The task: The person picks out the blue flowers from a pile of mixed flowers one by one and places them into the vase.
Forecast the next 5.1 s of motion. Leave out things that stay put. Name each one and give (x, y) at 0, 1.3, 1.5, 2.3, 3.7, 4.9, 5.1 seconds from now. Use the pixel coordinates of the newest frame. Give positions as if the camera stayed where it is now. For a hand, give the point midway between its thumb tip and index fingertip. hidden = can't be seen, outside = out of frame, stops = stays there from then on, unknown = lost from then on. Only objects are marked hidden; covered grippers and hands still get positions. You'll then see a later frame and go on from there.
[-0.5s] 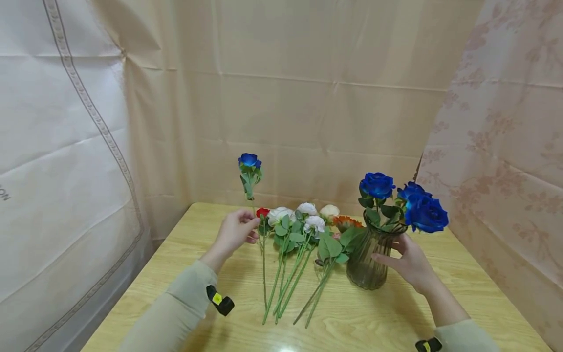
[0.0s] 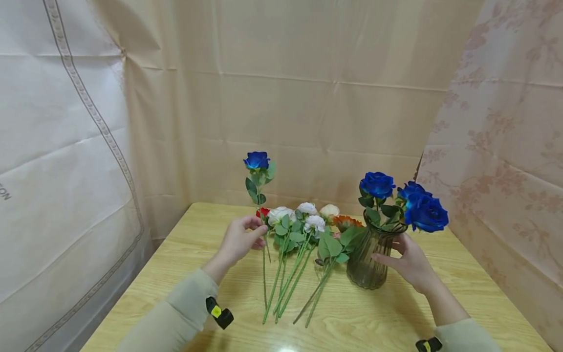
blue rose with leafy stem: (258, 183) (266, 190) (269, 189) (280, 191) (304, 196) (316, 208) (317, 209)
left hand: (267, 228) (271, 236) (272, 235) (283, 240) (304, 248) (313, 258) (314, 258)
right hand: (379, 240) (381, 242) (388, 247) (359, 254) (321, 217) (313, 224) (313, 225)

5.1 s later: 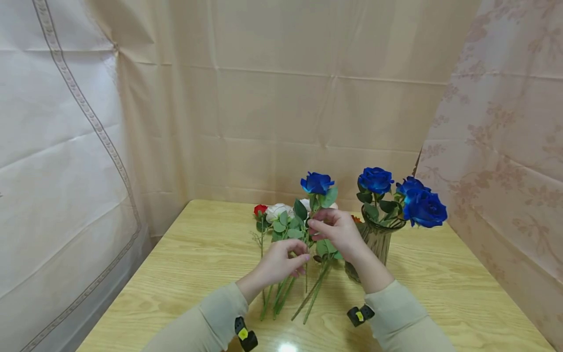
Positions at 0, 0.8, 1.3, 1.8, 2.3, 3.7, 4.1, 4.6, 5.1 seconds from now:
blue rose with leafy stem: (314, 205) (327, 184) (345, 160) (371, 138) (389, 124) (373, 166) (372, 178) (367, 190) (370, 197)
left hand: (311, 256) (303, 235) (303, 221) (305, 206) (314, 194) (318, 208) (319, 214) (319, 220) (317, 222)
right hand: (311, 222) (324, 200) (342, 176) (365, 154) (381, 142) (370, 177) (369, 192) (367, 206) (370, 213)

